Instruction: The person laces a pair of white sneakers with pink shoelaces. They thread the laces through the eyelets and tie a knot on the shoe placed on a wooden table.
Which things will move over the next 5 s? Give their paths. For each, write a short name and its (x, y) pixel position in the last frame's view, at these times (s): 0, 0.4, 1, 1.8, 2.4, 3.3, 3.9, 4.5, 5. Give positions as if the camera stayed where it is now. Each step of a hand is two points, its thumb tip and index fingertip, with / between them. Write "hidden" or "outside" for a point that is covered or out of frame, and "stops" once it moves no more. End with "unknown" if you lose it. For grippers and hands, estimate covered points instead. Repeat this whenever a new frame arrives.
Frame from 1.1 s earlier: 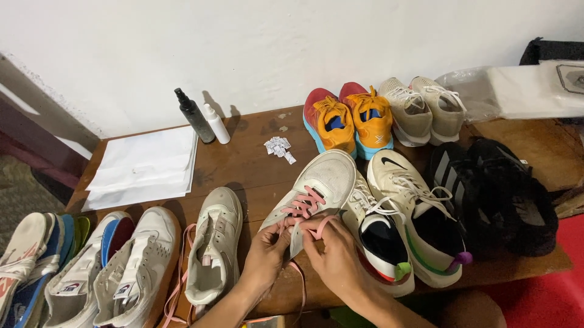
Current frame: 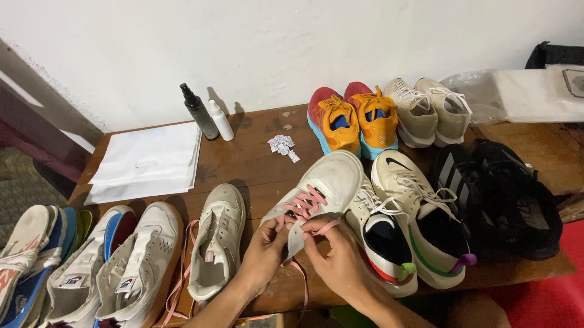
white sneaker with pink lacing: (311, 200) (285, 185) (300, 194) (301, 196) (295, 201) (310, 202) (307, 198) stops
pink shoelace: (306, 210) (281, 200) (295, 211) (292, 214) (285, 219) (301, 216) stops
left hand: (290, 223)/(299, 224) (271, 220)/(279, 218) (288, 234)/(292, 230) (288, 232)/(297, 236) (277, 241)/(290, 236) (287, 240)/(295, 233) (291, 241)/(297, 242) (292, 229)/(297, 218) (285, 237)/(280, 230)
right hand: (307, 235)/(305, 231) (298, 261)/(304, 259) (329, 240)/(317, 230) (311, 230)/(312, 225) (302, 238)/(304, 234) (307, 238)/(316, 241) (293, 262)/(310, 250) (315, 230)/(310, 228) (309, 236)/(310, 232)

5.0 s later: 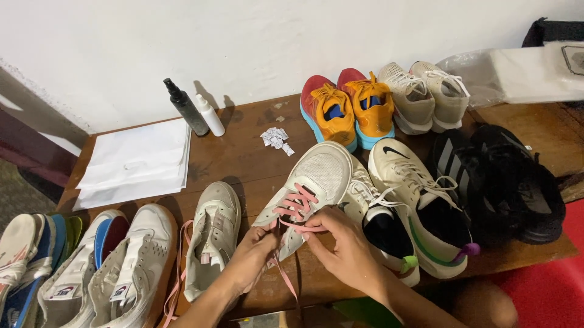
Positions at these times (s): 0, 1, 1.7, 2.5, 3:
left hand: (281, 236)/(276, 228) (285, 229)/(294, 214) (280, 229)/(287, 219) (294, 231)/(305, 225) (291, 228)/(301, 216)
right hand: (305, 234)/(306, 231) (309, 245)/(321, 250) (309, 241)/(311, 234) (307, 228)/(308, 225) (318, 222)/(320, 215)

